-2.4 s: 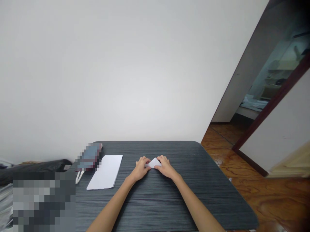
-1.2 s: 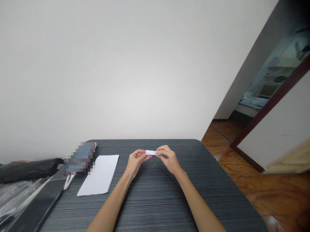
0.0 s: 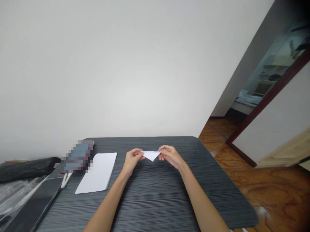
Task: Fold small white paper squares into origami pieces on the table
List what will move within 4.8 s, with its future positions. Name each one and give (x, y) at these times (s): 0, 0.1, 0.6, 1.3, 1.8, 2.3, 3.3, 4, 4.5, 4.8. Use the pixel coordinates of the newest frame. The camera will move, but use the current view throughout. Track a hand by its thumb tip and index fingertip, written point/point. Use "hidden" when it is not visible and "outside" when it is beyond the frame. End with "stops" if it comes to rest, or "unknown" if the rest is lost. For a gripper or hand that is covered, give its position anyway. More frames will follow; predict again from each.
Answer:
folded white origami paper: (152, 155) (152, 156) (153, 156) (154, 156) (154, 153) (153, 148) (150, 148) (150, 151) (145, 153) (148, 153)
left hand: (145, 153)/(144, 152) (145, 153)/(144, 152) (145, 154)/(145, 153) (145, 154)/(147, 154) (144, 153)/(146, 152) (144, 151)/(145, 150) (142, 150)/(142, 148) (144, 155)/(144, 157) (148, 158)/(147, 150) (150, 159)/(149, 149)
right hand: (161, 151)/(159, 151) (161, 153)/(159, 152) (161, 153)/(159, 153) (161, 152)/(160, 151) (162, 150)/(160, 149) (159, 147)/(159, 147) (158, 150)/(158, 146) (160, 150)/(156, 147) (151, 155)/(150, 146) (148, 158)/(145, 149)

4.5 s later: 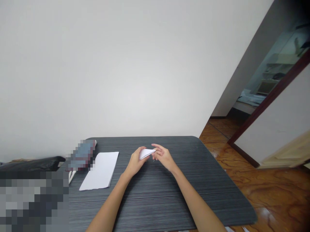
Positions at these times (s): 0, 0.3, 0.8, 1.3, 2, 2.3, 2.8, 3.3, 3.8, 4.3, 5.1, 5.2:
folded white origami paper: (146, 153) (149, 152) (150, 152) (152, 153) (150, 156) (150, 154) (150, 153) (154, 160) (155, 161) (155, 159) (153, 155) (153, 155)
left hand: (149, 157)/(148, 149) (151, 158)/(150, 148) (153, 161)/(153, 148) (151, 157)/(151, 147) (147, 156)/(150, 150) (149, 155)/(147, 146) (148, 154)/(150, 151) (152, 158)/(155, 154) (153, 159)/(155, 155) (153, 158)/(155, 156) (151, 155)/(153, 153) (151, 155)/(153, 155)
right hand: (152, 154)/(151, 146) (148, 157)/(146, 149) (151, 157)/(147, 149) (152, 156)/(148, 148) (155, 155)/(148, 152) (153, 156)/(153, 144) (152, 154)/(152, 155) (156, 154)/(152, 154) (156, 154)/(155, 155) (156, 153)/(155, 154) (155, 153)/(154, 158) (155, 154)/(154, 159)

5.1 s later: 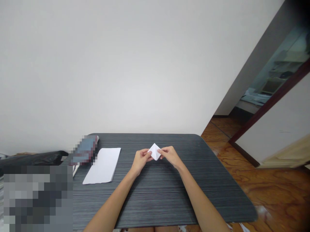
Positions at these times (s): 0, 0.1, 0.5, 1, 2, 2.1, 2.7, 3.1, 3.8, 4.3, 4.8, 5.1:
left hand: (153, 152)/(155, 150) (153, 152)/(155, 152) (154, 153)/(156, 152) (154, 154)/(156, 150) (147, 151)/(151, 147) (147, 152)/(151, 147) (148, 157)/(153, 150) (150, 157)/(155, 151) (152, 158)/(157, 151) (152, 156)/(156, 151) (152, 157)/(157, 153) (149, 153)/(152, 151)
right hand: (158, 150)/(156, 155) (157, 151)/(156, 156) (157, 149)/(156, 154) (159, 146)/(156, 151) (161, 145)/(158, 148) (160, 145)/(158, 151) (161, 148)/(156, 149) (159, 149)/(157, 152) (154, 156)/(154, 154) (156, 153)/(155, 151) (156, 155)/(154, 151) (159, 151)/(158, 145)

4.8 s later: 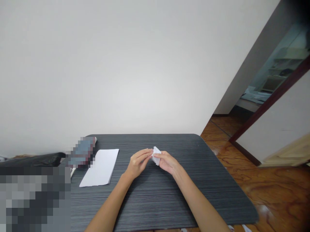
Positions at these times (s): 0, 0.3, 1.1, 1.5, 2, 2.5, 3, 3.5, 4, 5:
folded white origami paper: (156, 155) (153, 153) (153, 157) (152, 158) (149, 157) (152, 152) (151, 151) (150, 152) (152, 151) (152, 153)
left hand: (149, 158)/(154, 154) (146, 154)/(149, 153) (148, 153)/(150, 152) (147, 152)/(149, 154) (147, 151)/(146, 142) (148, 151)/(151, 146) (150, 155)/(151, 152) (148, 152)/(150, 154) (148, 153)/(150, 149) (147, 153)/(150, 155)
right hand: (153, 156)/(152, 152) (156, 152)/(155, 146) (155, 151)/(153, 151) (155, 151)/(153, 152) (151, 155)/(150, 148) (152, 153)/(149, 150) (153, 154)/(151, 149) (153, 158)/(152, 152) (156, 152)/(155, 150) (155, 154)/(155, 152)

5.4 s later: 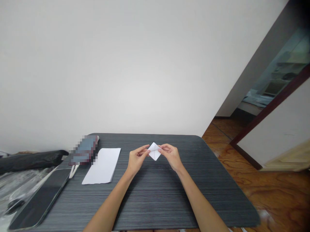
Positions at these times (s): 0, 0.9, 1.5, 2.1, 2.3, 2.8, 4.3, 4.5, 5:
left hand: (150, 151)/(150, 145) (152, 154)/(154, 154) (152, 153)/(153, 147) (151, 152)/(150, 142) (151, 152)/(148, 141) (150, 152)/(153, 153) (152, 154)/(154, 147) (150, 157)/(155, 147) (152, 157)/(154, 162)
right hand: (159, 150)/(159, 149) (158, 153)/(158, 152) (156, 152)/(158, 151) (159, 152)/(159, 144) (160, 150)/(158, 151) (160, 152)/(160, 154) (159, 151)/(154, 147) (160, 152)/(156, 151) (157, 157)/(156, 157)

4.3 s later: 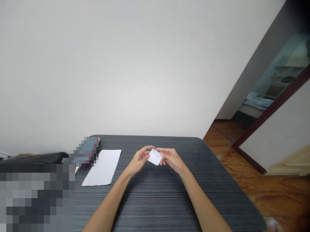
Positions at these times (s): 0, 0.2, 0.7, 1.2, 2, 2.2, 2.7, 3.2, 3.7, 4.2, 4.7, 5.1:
left hand: (152, 155)/(155, 148) (151, 158)/(156, 148) (153, 158)/(155, 163) (152, 155)/(153, 153) (152, 156)/(155, 156) stops
right hand: (160, 152)/(155, 148) (160, 153)/(156, 152) (158, 158)/(157, 159) (161, 156)/(154, 151) (163, 157)/(156, 157) (161, 154)/(157, 148) (162, 150)/(161, 153) (163, 150)/(163, 151) (161, 150)/(159, 151) (155, 154)/(153, 156) stops

